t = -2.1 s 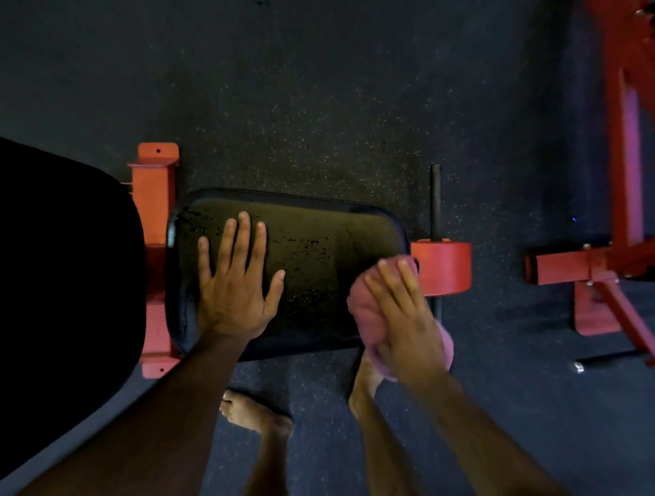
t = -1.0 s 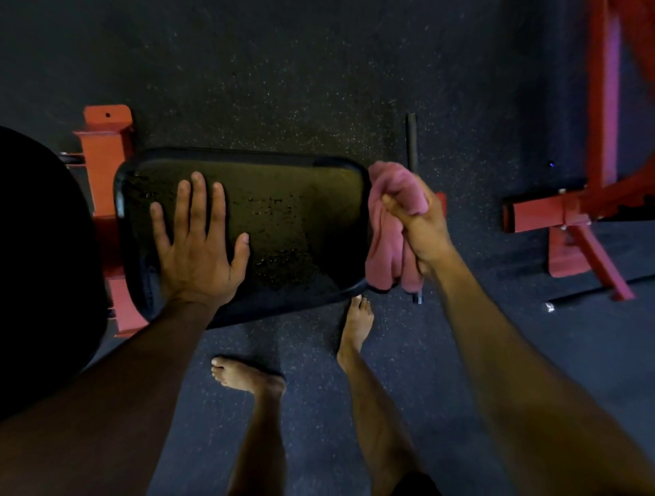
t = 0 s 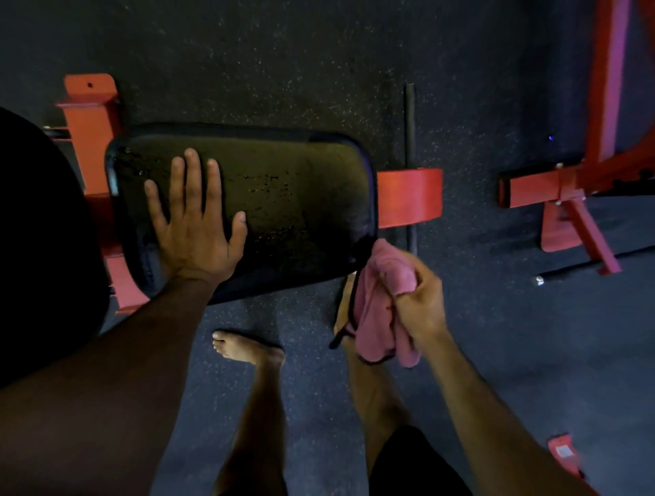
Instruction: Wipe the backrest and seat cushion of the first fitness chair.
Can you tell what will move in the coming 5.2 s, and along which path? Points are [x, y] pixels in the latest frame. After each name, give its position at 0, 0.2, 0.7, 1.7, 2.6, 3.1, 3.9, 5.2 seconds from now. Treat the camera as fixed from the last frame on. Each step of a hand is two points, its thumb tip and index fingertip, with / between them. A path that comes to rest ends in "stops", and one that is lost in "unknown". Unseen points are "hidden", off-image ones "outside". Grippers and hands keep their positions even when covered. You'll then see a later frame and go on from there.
pink cleaning cloth: [381, 302] [414, 234] [424, 162] [302, 132] [230, 126] [255, 116] [157, 128] [420, 375]
left hand: [237, 209]/[202, 158] [238, 209]/[204, 158] [234, 209]/[200, 159] [236, 210]/[204, 162] [238, 207]/[201, 159] [236, 209]/[202, 161] [235, 209]/[203, 162] [109, 447]/[166, 339]
right hand: [391, 268]/[384, 253] [414, 208]/[409, 188] [409, 147]/[394, 138] [246, 126]/[238, 124] [159, 119]/[160, 125] [210, 125]/[200, 125] [108, 146]/[104, 146] [437, 347]/[456, 310]

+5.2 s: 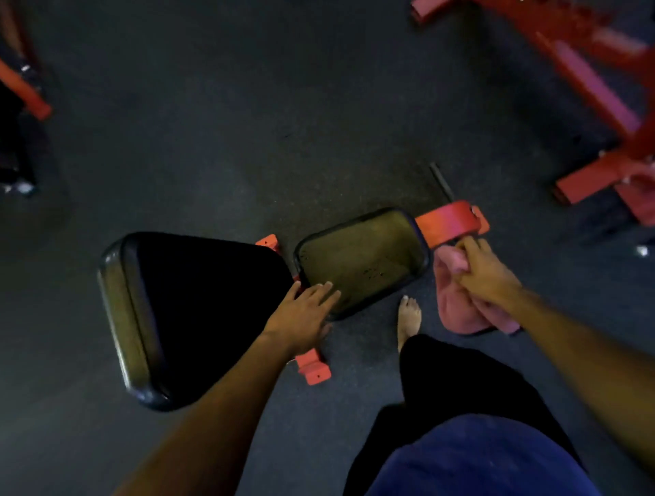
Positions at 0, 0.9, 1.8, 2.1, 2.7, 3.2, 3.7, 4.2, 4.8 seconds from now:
pink cleaning cloth: [461, 295] [383, 337] [383, 290] [360, 303] [345, 313] [332, 319] [307, 329] [403, 293] [384, 243]
left hand: [332, 320]/[340, 286] [373, 275]/[389, 252] [370, 271]/[388, 251] [370, 271]/[388, 251] [370, 271]/[388, 251] [369, 270]/[387, 250] [368, 272]/[387, 251] [368, 262]/[378, 239] [341, 265]/[335, 244]
right hand: [460, 276]/[463, 256] [405, 328]/[410, 325] [407, 281]/[419, 279] [363, 302]/[382, 292] [356, 309]/[368, 299] [353, 314]/[362, 315] [373, 350]/[386, 344] [391, 292]/[419, 275] [362, 245]/[357, 225]

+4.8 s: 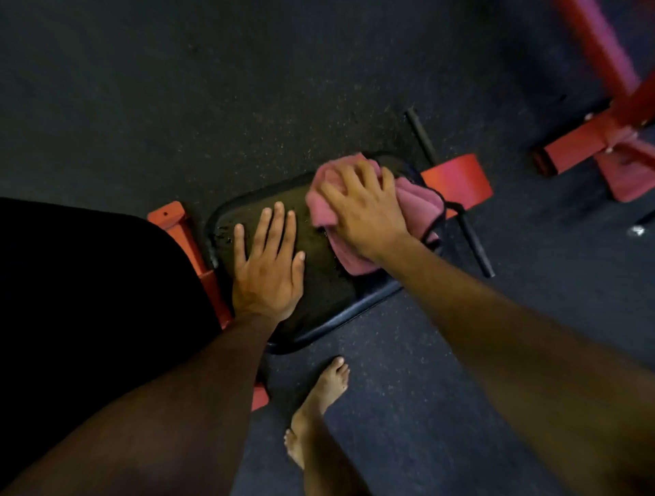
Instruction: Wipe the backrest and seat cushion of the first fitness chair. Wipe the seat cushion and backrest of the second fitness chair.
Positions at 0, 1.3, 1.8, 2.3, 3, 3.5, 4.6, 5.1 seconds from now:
pink cleaning cloth: [374, 213] [400, 285] [286, 213] [282, 218] [296, 261] [349, 257] [411, 296] outside
left hand: [296, 251]/[284, 214] [267, 279]/[230, 253] [290, 321]/[253, 304] [290, 319]/[253, 302] [219, 456]/[159, 437] [187, 414]/[140, 413] [279, 458]/[254, 414] outside
right hand: [333, 216]/[326, 180] [381, 300]/[356, 279] [277, 227]/[244, 214] [262, 242]/[228, 227] [274, 305]/[241, 279] [352, 289]/[300, 287] [382, 361]/[365, 356] outside

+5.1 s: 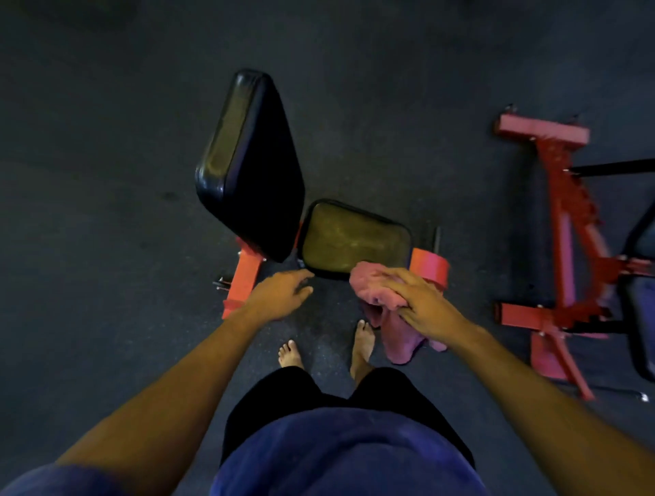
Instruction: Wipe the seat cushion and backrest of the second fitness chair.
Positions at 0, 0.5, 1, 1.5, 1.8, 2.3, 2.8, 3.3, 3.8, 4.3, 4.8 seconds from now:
pink cleaning cloth: [391, 309] [499, 394] outside outside outside outside outside outside outside outside outside
left hand: [312, 290]/[311, 276] [370, 314]/[377, 302] [612, 457]/[604, 432] [653, 430]/outside outside outside outside outside outside outside outside
right hand: [395, 302]/[368, 283] [554, 386]/[546, 359] outside unknown

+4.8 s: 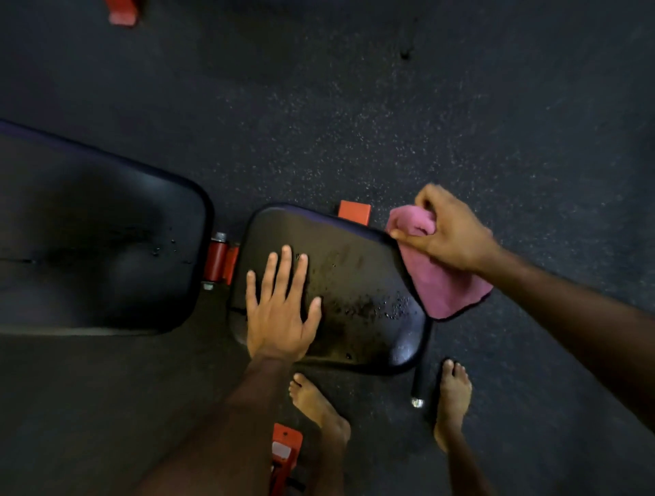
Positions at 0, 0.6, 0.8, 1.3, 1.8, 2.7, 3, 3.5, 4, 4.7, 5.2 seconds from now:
pink cleaning cloth: [435, 268] [362, 240] [347, 239] [342, 238] [324, 212] [282, 221] [304, 224] [301, 203] [250, 266] [249, 268] [243, 259]
left hand: [310, 299]/[295, 258] [314, 302]/[300, 257] [313, 300]/[300, 257] [313, 300]/[300, 258] [315, 301]/[299, 258] [313, 300]/[299, 260] [313, 299]/[299, 259] [140, 308]/[132, 256] [118, 299]/[117, 241] [122, 295]/[119, 239] [123, 294]/[121, 240]
right hand: [394, 240]/[419, 217] [318, 208]/[315, 198] [315, 213]/[305, 198] [302, 212]/[302, 208] [274, 193]/[280, 191] [237, 218]/[241, 219] [258, 212]/[253, 210] [253, 228]/[239, 198] [203, 347]/[224, 315] [217, 329]/[218, 312] [198, 330]/[200, 309]

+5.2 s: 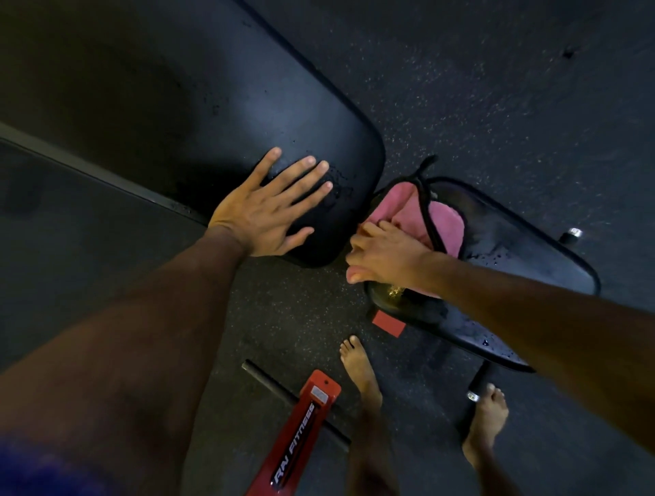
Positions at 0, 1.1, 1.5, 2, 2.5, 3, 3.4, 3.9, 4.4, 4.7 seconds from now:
pink cleaning cloth: [409, 225] [510, 404] [434, 333] [483, 359] [451, 344] [403, 319] [366, 279] [365, 284] [407, 347] [500, 347]
left hand: [312, 226]/[329, 176] [480, 312]/[519, 285] [460, 297]/[510, 284] [459, 292]/[508, 282] [456, 293]/[507, 286] [414, 263]/[459, 263] [415, 265]/[460, 264] [412, 264]/[460, 265] [418, 260]/[463, 264] [427, 250]/[470, 256]
right hand: [351, 277]/[348, 258] [594, 413]/[578, 401] [467, 351]/[474, 354] [550, 380]/[548, 379] [492, 359]/[495, 369] [444, 340]/[447, 344] [395, 311]/[396, 322] [376, 293]/[383, 304] [433, 348]/[458, 386] [513, 325]/[548, 357]

